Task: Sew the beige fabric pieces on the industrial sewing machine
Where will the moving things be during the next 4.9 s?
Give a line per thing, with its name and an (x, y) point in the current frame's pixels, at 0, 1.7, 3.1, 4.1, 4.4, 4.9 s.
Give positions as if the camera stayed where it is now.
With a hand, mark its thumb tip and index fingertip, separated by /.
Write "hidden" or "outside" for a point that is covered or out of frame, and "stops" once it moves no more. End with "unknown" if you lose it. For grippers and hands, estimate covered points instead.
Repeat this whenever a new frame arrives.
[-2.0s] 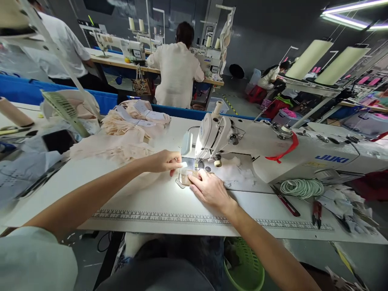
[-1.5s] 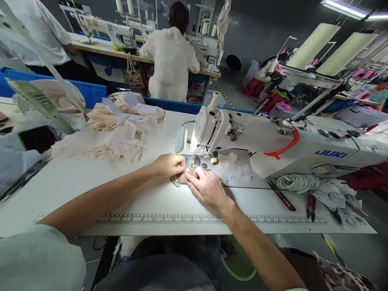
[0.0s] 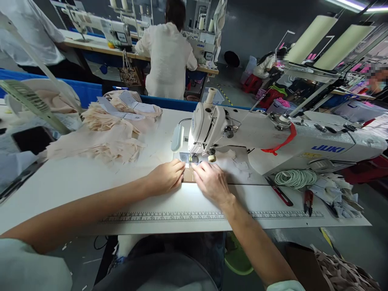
sheer beige fabric piece: (165, 178) (163, 172) (109, 186) stops
sheer beige fabric piece: hidden hidden (112, 147) (136, 176) (157, 187) (157, 184)
left hand: (183, 176)/(186, 174) (176, 159)/(177, 162) (134, 155)/(136, 155) (160, 164)/(157, 170) (187, 169)/(183, 172) (185, 169)/(180, 170)
right hand: (195, 172)/(192, 166) (204, 164)/(202, 171) (189, 171)/(189, 174) (193, 187)/(183, 179) (193, 186)/(185, 179) (199, 178)/(191, 175)

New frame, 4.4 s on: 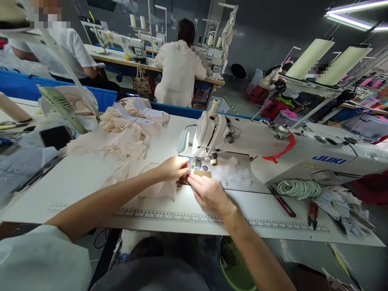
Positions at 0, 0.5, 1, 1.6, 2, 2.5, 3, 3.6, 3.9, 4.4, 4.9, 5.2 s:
sheer beige fabric piece: (129, 174) (129, 174) (129, 174) (129, 174) (129, 174) (129, 174) (129, 174) (133, 189) (110, 239) hidden hidden hidden
sheer beige fabric piece: (161, 186) (161, 184) (160, 184) (159, 178) (160, 175) (160, 173) (161, 171) (156, 180) (149, 235) hidden hidden hidden
small white fabric strip: (189, 174) (191, 172) (189, 171) (190, 173) (196, 167) (197, 165) (197, 163) hidden hidden hidden hidden hidden
left hand: (190, 171)/(186, 174) (188, 171)/(184, 173) (188, 171)/(184, 173) (184, 184)/(191, 181) (190, 176)/(190, 175) (191, 176)/(189, 176) (191, 173)/(190, 174) (171, 162)/(167, 164) (117, 210)/(107, 213) (128, 236)/(117, 240) (132, 268)/(147, 257) (220, 205)/(226, 204)
right hand: (195, 188)/(187, 181) (201, 181)/(194, 178) (198, 181)/(191, 176) (198, 181)/(191, 177) (210, 173)/(202, 166) (207, 163)/(205, 168) (207, 161)/(208, 172) (151, 216)/(159, 181) (161, 253)/(154, 248) (176, 235)/(177, 238) (235, 191)/(229, 192) (237, 175)/(235, 176)

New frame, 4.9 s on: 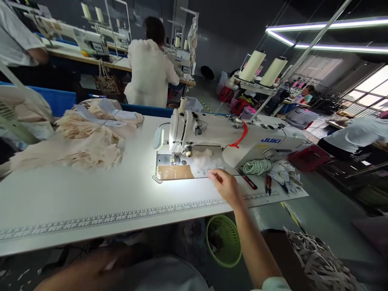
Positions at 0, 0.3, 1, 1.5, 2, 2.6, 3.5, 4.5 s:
sheer beige fabric piece: hidden hidden hidden hidden (97, 148) (102, 160) (149, 178) (151, 176)
small white fabric strip: hidden (209, 163) (210, 162) (212, 161) (212, 161) (189, 169) (171, 168) (172, 167)
small white fabric strip: hidden hidden (192, 163) (162, 174) (162, 174) (162, 174) hidden hidden
left hand: (120, 272)/(136, 257) (198, 190)/(203, 188) (192, 165)/(190, 170) (130, 159)/(131, 159) (103, 140)/(106, 144) (116, 167)/(113, 167) (168, 166)/(166, 169) (167, 166)/(165, 169)
right hand: (210, 177)/(206, 179) (212, 164)/(210, 165) (213, 165)/(211, 166) (215, 162)/(213, 161) (216, 162)/(214, 160) (193, 173)/(187, 170) (173, 175)/(172, 170) (179, 172)/(173, 167)

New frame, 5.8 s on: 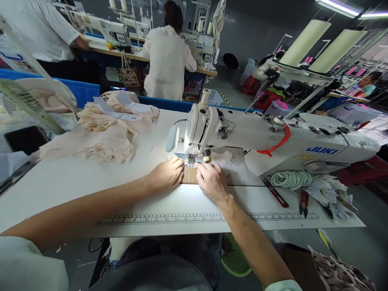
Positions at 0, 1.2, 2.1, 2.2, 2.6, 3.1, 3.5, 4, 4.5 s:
sheer beige fabric piece: (162, 172) (159, 164) (145, 185) (145, 186) (142, 190) (106, 189) (109, 176) stops
sheer beige fabric piece: hidden hidden hidden hidden hidden hidden (95, 143) (84, 140) (83, 126)
small white fabric strip: hidden hidden (168, 172) (169, 177) (160, 182) (180, 179) (175, 177) (177, 176) (179, 176)
left hand: (183, 172)/(186, 169) (180, 166)/(183, 165) (159, 167)/(157, 171) (157, 165)/(154, 170) (159, 170)/(155, 172) (125, 170)/(123, 172) (124, 143)/(121, 146) (98, 129)/(96, 134) (66, 102)/(66, 109)
right hand: (200, 168)/(194, 167) (203, 159)/(205, 169) (171, 177)/(166, 173) (171, 178)/(167, 174) (157, 184)/(164, 184) (183, 175)/(188, 180) (186, 173)/(186, 178) (190, 173)/(187, 175) (192, 173)/(187, 173)

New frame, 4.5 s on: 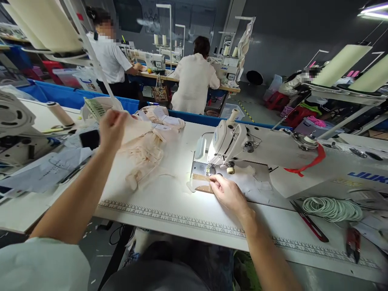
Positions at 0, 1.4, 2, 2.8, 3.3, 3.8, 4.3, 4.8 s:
sheer beige fabric piece: (133, 132) (179, 189) (179, 188) (177, 182) (174, 182) (175, 179) (174, 176) (174, 174)
small white fabric strip: (200, 184) (206, 179) (208, 177) (209, 178) (208, 175) (210, 173) (213, 170) (214, 170)
left hand: (127, 114)/(126, 119) (205, 175)/(202, 178) (203, 176)/(200, 178) (204, 179)/(205, 180) (201, 187)/(203, 185) (204, 182)/(204, 181) stops
right hand: (213, 182)/(208, 182) (207, 192)/(201, 187) (218, 185)/(211, 183) (211, 189)/(206, 184) (219, 182)/(211, 174) (222, 181)/(215, 173) (223, 168)/(224, 179) (222, 169)/(223, 178)

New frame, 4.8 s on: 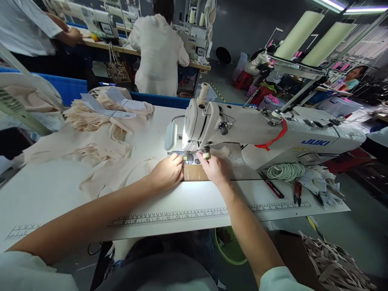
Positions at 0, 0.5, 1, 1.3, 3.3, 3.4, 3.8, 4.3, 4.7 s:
sheer beige fabric piece: (104, 177) (66, 205) (23, 237) (118, 257) hidden hidden hidden hidden hidden
sheer beige fabric piece: (147, 170) (153, 179) outside (127, 264) hidden hidden hidden hidden hidden
small white fabric strip: hidden hidden hidden hidden hidden hidden (227, 160) (227, 164) (176, 174)
right hand: (199, 155)/(201, 163) (160, 201)/(160, 178) (167, 267)/(168, 275) (139, 284)/(137, 254) (175, 254)/(168, 251) (199, 236)/(192, 236) (233, 166)/(233, 168) stops

